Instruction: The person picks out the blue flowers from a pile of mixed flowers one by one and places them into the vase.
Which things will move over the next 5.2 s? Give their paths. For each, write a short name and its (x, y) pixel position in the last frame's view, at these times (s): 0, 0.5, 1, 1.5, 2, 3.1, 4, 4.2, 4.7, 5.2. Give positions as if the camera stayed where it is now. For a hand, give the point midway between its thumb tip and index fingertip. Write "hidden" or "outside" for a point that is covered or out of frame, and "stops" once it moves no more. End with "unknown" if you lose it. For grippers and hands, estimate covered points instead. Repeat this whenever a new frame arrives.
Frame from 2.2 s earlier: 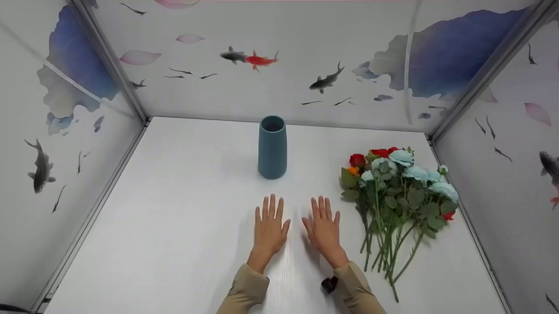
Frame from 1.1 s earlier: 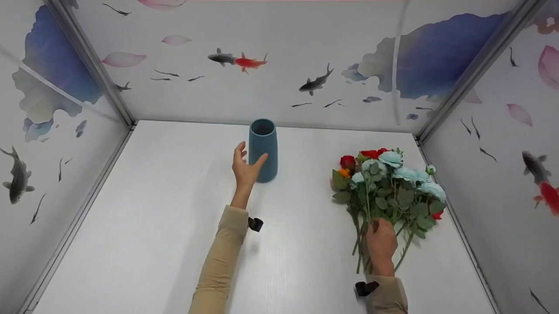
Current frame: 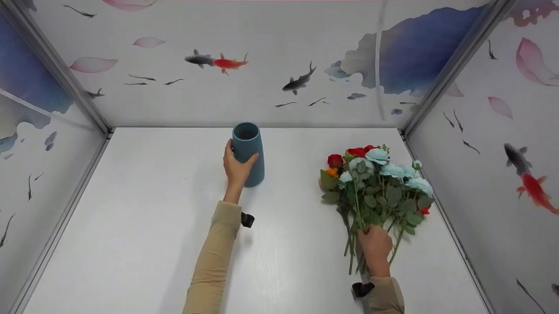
teal ceramic vase: (249, 156) (249, 158) (248, 163) (250, 166) (248, 177) (250, 204) (254, 220) stops
light blue flower stem: (356, 192) (358, 189) (356, 181) (354, 177) (351, 169) (331, 165) (324, 163) (321, 162) (315, 160) (310, 161)
left hand: (249, 148) (250, 150) (250, 156) (251, 158) (249, 168) (252, 194) (251, 204) (261, 215) (300, 225) (298, 227)
right hand: (366, 234) (366, 230) (361, 222) (358, 221) (351, 216) (331, 211) (318, 213) (314, 212) (304, 209) (300, 211)

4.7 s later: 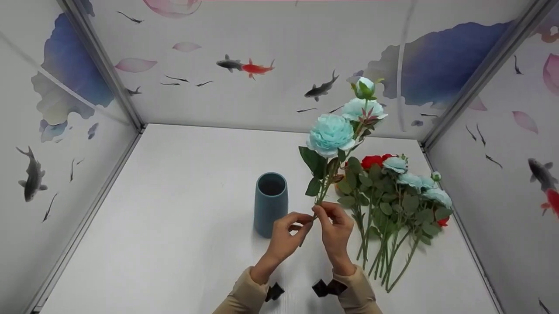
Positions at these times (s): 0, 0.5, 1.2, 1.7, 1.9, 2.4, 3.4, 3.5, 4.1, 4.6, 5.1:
light blue flower stem: (334, 159) (329, 159) (317, 151) (292, 117) (288, 108) (279, 90) (272, 80) (272, 83) (272, 97) (272, 105) (270, 110)
left hand: (316, 221) (314, 222) (306, 215) (293, 191) (291, 184) (286, 171) (282, 162) (281, 163) (278, 171) (278, 178) (276, 181)
right hand: (320, 206) (316, 208) (319, 209) (344, 215) (352, 216) (366, 221) (375, 227) (375, 227) (376, 230) (384, 235) (395, 237)

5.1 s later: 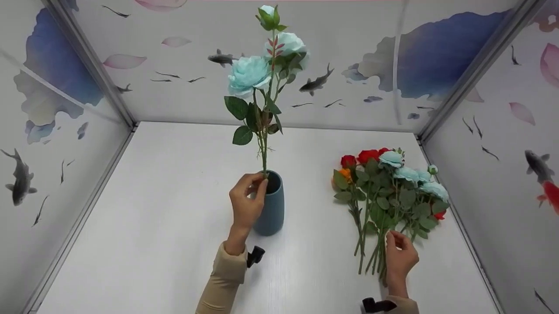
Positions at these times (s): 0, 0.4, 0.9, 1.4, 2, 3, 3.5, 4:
light blue flower stem: (263, 106) (263, 110) (259, 117) (259, 125) (258, 132) (264, 142) (255, 145) (255, 145)
left hand: (271, 180) (271, 180) (269, 182) (271, 184) (271, 186) (273, 191) (273, 189) (272, 194)

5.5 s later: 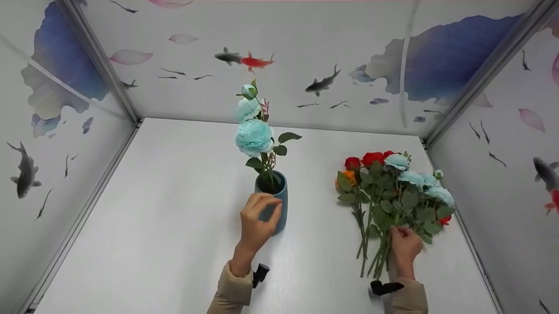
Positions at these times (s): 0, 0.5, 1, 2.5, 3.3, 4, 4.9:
light blue flower stem: (401, 193) (402, 187) (405, 172) (378, 160) (359, 159) (352, 160) (348, 167)
left hand: (285, 204) (287, 206) (288, 207) (298, 213) (312, 219) (322, 224) (326, 227)
right hand: (396, 227) (401, 223) (397, 216) (372, 208) (351, 208) (340, 210) (333, 212)

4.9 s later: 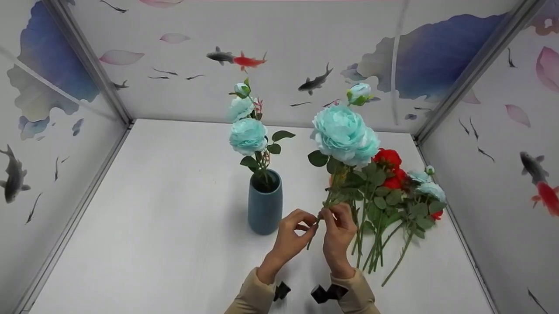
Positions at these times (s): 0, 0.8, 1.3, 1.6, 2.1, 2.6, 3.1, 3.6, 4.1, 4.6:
light blue flower stem: (341, 164) (342, 166) (342, 166) (344, 167) (333, 162) (318, 147) (296, 125) (286, 114) (277, 97) (277, 85)
left hand: (321, 224) (320, 224) (319, 224) (318, 225) (314, 220) (305, 212) (294, 197) (287, 188) (283, 179) (280, 167)
right hand: (327, 209) (326, 210) (325, 212) (324, 211) (330, 208) (344, 213) (370, 223) (389, 230) (400, 237) (405, 242)

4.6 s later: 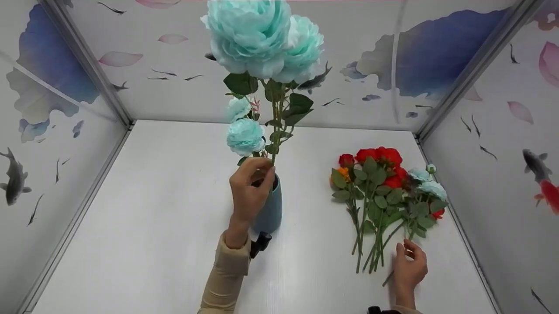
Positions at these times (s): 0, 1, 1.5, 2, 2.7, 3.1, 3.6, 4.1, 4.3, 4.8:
light blue flower stem: (273, 85) (272, 105) (263, 115) (264, 106) (264, 117) (258, 121) (256, 128) (257, 134) (256, 135) (253, 139)
left hand: (277, 167) (269, 170) (266, 171) (267, 175) (266, 178) (268, 178) (267, 180) (268, 184) stops

